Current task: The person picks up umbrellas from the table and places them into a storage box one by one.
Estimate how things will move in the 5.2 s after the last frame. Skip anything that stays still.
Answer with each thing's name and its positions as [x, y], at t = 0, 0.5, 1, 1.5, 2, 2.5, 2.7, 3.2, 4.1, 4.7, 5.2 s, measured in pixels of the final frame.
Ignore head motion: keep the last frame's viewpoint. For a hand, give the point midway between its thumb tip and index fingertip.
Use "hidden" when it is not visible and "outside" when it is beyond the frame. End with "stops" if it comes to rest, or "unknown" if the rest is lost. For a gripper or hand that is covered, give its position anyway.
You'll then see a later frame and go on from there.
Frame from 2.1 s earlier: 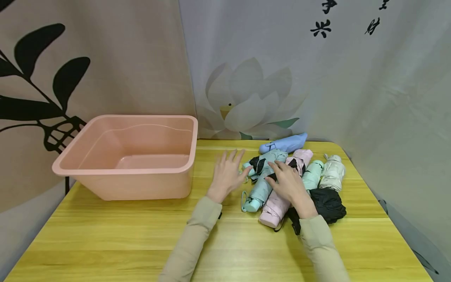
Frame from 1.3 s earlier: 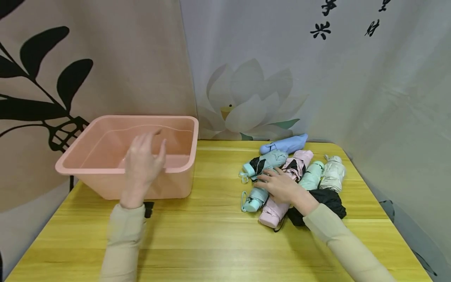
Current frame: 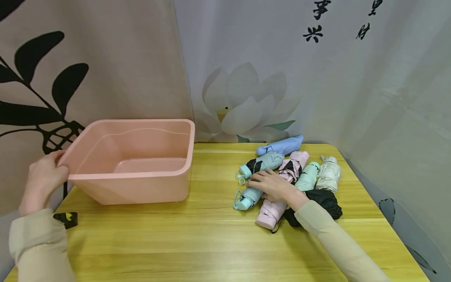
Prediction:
pink plastic storage box: [130, 161] [135, 163] [145, 167] [158, 172] [167, 175] [180, 181] [184, 182] [190, 185] stops
light teal folded umbrella: [253, 193] [253, 194] [253, 194] [258, 188] [266, 180] [273, 175] [279, 172] [290, 162] [284, 143] [272, 133] [253, 124]
left hand: [60, 155] [66, 157] [75, 160] [84, 164] [93, 168] [106, 173] [110, 175] [117, 182] [125, 163] stops
right hand: [250, 190] [251, 188] [253, 187] [254, 183] [264, 177] [272, 173] [278, 171] [289, 163] [284, 145] [273, 135] [254, 127]

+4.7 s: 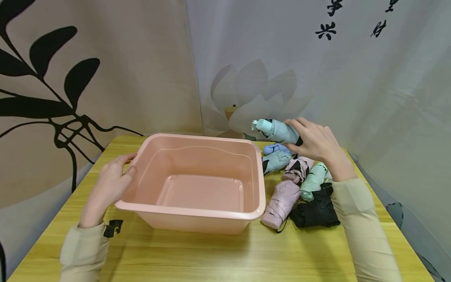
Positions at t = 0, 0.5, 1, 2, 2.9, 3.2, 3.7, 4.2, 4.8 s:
light teal folded umbrella: [280, 132] [261, 123] [242, 120] [198, 133] [183, 155] [185, 157] [183, 163] [179, 167] [179, 173]
right hand: [281, 135] [262, 126] [242, 122] [200, 133] [183, 153] [184, 156] [178, 160] [173, 165] [173, 171]

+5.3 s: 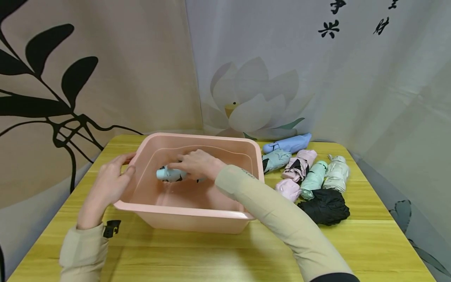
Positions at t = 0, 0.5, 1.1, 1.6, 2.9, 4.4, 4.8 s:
light teal folded umbrella: [178, 175] [183, 178] [191, 177] stops
pale pink folded umbrella: [288, 190] [288, 190] [288, 190] [288, 190] [288, 190] [277, 209] [277, 208]
right hand: [173, 172] [173, 169] [167, 157] [175, 143] [259, 157] [273, 208] [273, 207]

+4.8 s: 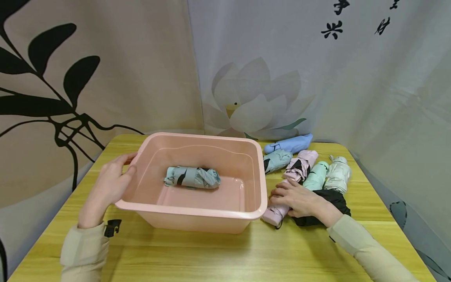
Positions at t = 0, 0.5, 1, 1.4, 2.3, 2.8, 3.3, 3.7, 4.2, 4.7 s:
pale pink folded umbrella: [278, 208] [279, 204] [281, 199] [285, 186] [292, 164] [286, 155] [273, 147] [257, 143] [227, 145] [191, 154]
right hand: [274, 208] [274, 205] [275, 199] [280, 189] [285, 167] [280, 158] [269, 149] [252, 143] [229, 138] [199, 143]

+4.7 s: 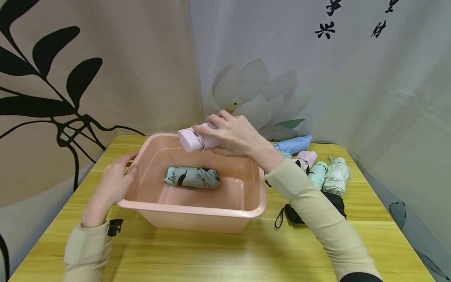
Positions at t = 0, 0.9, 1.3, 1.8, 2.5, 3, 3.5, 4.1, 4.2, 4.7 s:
pale pink folded umbrella: [201, 137] [179, 146] [175, 154] [174, 157] [179, 163] [179, 163] [183, 161] [193, 201] stops
right hand: [200, 139] [177, 148] [170, 156] [170, 159] [175, 164] [176, 164] [180, 161] [187, 148] [188, 147] [196, 139]

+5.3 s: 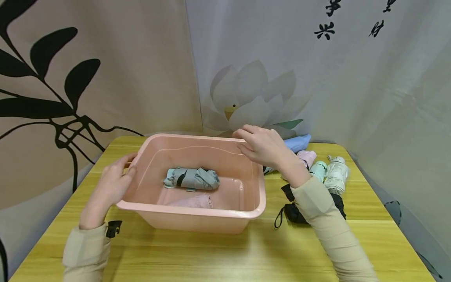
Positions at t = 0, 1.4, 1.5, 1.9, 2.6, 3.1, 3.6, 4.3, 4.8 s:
black folded umbrella: [300, 214] [300, 214] [300, 214] [300, 214] [310, 211] [309, 209] [308, 204] [306, 193] [304, 184]
right hand: [231, 142] [298, 193] [299, 198] [300, 208] [299, 212] [298, 212] [297, 207] [298, 195] [294, 185]

